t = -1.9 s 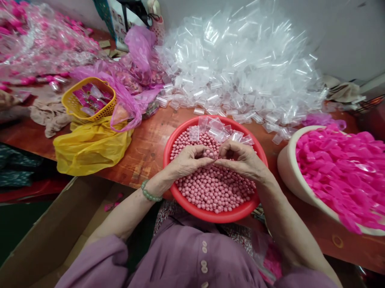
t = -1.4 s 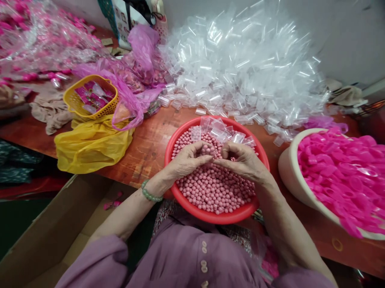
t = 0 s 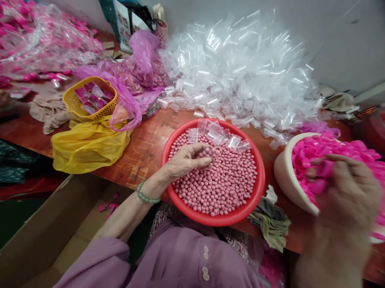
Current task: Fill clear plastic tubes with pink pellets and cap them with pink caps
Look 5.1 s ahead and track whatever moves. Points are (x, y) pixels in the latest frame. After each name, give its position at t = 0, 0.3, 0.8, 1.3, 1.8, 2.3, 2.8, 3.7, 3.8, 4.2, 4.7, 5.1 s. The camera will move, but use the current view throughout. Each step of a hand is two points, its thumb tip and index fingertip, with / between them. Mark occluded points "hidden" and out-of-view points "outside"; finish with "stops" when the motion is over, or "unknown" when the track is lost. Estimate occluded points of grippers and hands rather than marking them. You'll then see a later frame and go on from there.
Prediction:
clear plastic tube: (207, 153) (203, 154) (199, 153) (199, 152) (196, 150) (196, 153) (196, 151) (199, 159) (199, 159) (197, 161) (169, 178) hidden
pink plastic cap: (324, 170) (223, 149) (214, 154) (210, 145) (201, 145) (198, 144) (200, 140) (201, 147) (201, 147) (199, 150) (171, 169) hidden
left hand: (216, 163)/(215, 158) (214, 160)/(209, 159) (211, 159)/(206, 161) (211, 158)/(206, 157) (208, 154)/(207, 153) (206, 150)/(203, 153) (198, 135)/(203, 143) (212, 152)/(206, 155) (213, 153)/(205, 156) (200, 138)/(207, 151) (168, 162)/(178, 170) (113, 213)/(109, 223)
right hand: (312, 156)/(310, 156) (221, 144)/(222, 146) (210, 152)/(215, 157) (211, 146)/(212, 145) (203, 152)/(201, 145) (195, 160)/(197, 140) (203, 156)/(205, 139) (194, 161)/(200, 137) (195, 161)/(200, 138) (189, 165)/(192, 139) (188, 169)/(184, 149) (200, 159)/(198, 156)

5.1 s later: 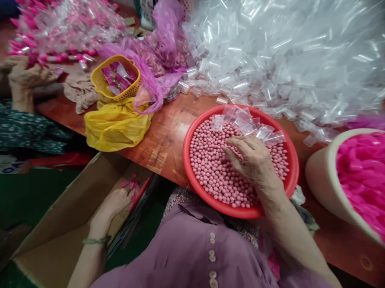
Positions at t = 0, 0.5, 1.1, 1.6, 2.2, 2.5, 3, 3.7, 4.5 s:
clear plastic tube: hidden hidden (214, 123) (214, 123) (219, 120) (216, 121) (243, 145) (245, 144) (249, 143)
left hand: (134, 191)/(131, 199) (182, 171)/(179, 143) (204, 179)/(203, 163) (200, 165)/(198, 139) (207, 115)/(218, 107) (208, 122)/(219, 112) (219, 140)/(226, 135) (227, 136)/(228, 144) (248, 151)/(248, 150)
right hand: (224, 148)/(222, 145) (225, 155)/(222, 153) (205, 172)/(207, 173) (211, 167)/(208, 166) (215, 128)/(221, 125) (214, 126)/(215, 119) (249, 152)/(242, 151) (242, 156)/(236, 155) (239, 153)/(234, 145)

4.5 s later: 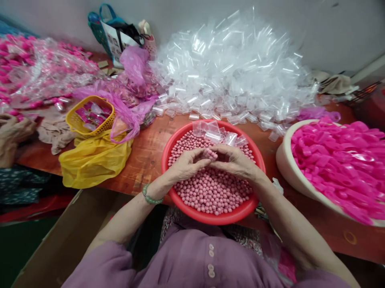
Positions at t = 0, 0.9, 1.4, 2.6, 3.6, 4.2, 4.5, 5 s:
clear plastic tube: (209, 154) (199, 151) (199, 151) (191, 149) (194, 154) (190, 155) (188, 151) (192, 156)
left hand: (214, 160)/(217, 158) (209, 158)/(207, 159) (209, 156)/(207, 154) (205, 155)/(203, 154) (206, 159)/(204, 159) (203, 162)/(203, 160) (205, 157)/(202, 151) (190, 135)/(206, 149)
right hand: (208, 163)/(204, 156) (205, 158)/(205, 149) (211, 160)/(210, 135) (213, 155)/(215, 145) (207, 157)/(200, 149) (198, 156)/(204, 158) (201, 159)/(211, 161) (247, 161)/(251, 161)

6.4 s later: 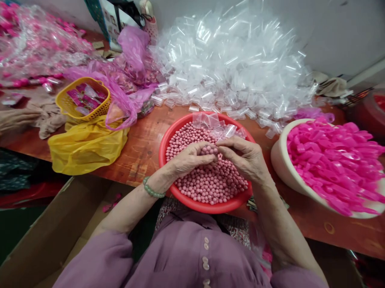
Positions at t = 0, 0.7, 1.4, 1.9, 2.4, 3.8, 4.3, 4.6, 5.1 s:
clear plastic tube: (209, 151) (202, 153) (211, 152) (209, 145) (204, 142) (204, 143) stops
pink plastic cap: hidden hidden hidden (228, 145) (222, 142) (214, 138) (223, 133) (214, 134) (207, 135)
left hand: (220, 157)/(218, 154) (211, 147)/(210, 151) (220, 149)/(216, 149) (222, 149)/(218, 147) (219, 148)/(215, 144) (220, 147)/(205, 151) (218, 149)/(217, 144) (218, 150)/(215, 150) (221, 149)/(212, 159)
right hand: (218, 148)/(214, 146) (233, 145)/(231, 141) (310, 150)/(313, 148) (232, 136)/(234, 133) (222, 143)/(226, 137) (212, 141)/(215, 136) (224, 133)/(222, 124) (214, 134)/(213, 126) (209, 136)/(207, 131)

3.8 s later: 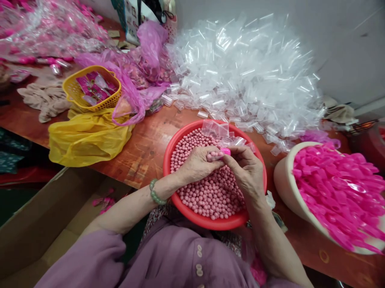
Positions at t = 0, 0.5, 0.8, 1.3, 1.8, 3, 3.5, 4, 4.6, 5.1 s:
clear plastic tube: (214, 155) (217, 156) (215, 156) (215, 159) (214, 160) (211, 158) (215, 160) (211, 160) (213, 161) (206, 162)
pink plastic cap: (225, 151) (237, 148) (228, 148) (220, 148) (217, 149) (213, 146) (219, 148) (212, 148) (215, 149) (209, 151)
left hand: (231, 163)/(214, 163) (231, 166)/(228, 158) (231, 167)/(225, 164) (235, 167)/(220, 173) (234, 164)/(218, 172) (223, 152)/(217, 163) (214, 134)/(230, 151) (214, 139)/(221, 149) (213, 136)/(219, 151) (198, 125)/(215, 147)
right hand: (223, 154)/(226, 149) (238, 149)/(236, 139) (228, 148)/(228, 140) (222, 149)/(221, 144) (220, 149)/(221, 146) (201, 170)/(212, 139) (200, 163)/(217, 140) (201, 165)/(209, 139) (205, 165)/(215, 139) (202, 167)/(210, 142)

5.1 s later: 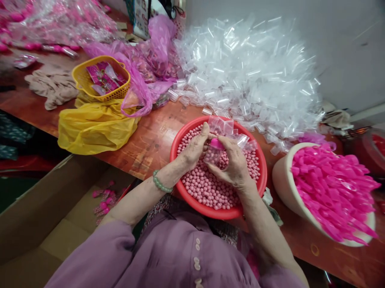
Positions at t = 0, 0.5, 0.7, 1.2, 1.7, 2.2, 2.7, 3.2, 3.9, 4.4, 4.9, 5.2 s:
clear plastic tube: (214, 154) (219, 159) (221, 164) (136, 186) hidden hidden hidden hidden hidden hidden hidden hidden
pink plastic cap: (217, 143) (221, 148) (223, 154) (138, 176) hidden hidden hidden hidden hidden hidden hidden hidden
clear plastic tube: hidden hidden hidden hidden (232, 150) (228, 159) (223, 170) (213, 152) (219, 157) (220, 154) (209, 149) (210, 148)
pink plastic cap: hidden hidden hidden hidden hidden hidden hidden hidden hidden (245, 151) (226, 152) (220, 152)
left hand: (208, 118)/(222, 140) (224, 130)/(224, 149) (226, 136)/(225, 154) (140, 164)/(149, 180) unknown
right hand: (209, 159)/(220, 134) (208, 164)/(220, 139) (210, 168)/(223, 147) (218, 161)/(222, 142) (228, 153)/(228, 147) (219, 158)/(228, 164) (218, 163)/(221, 165) (227, 155)/(223, 161) (299, 167)/(299, 169) (253, 146)/(251, 142) (227, 157)/(230, 151) (214, 162)/(221, 144)

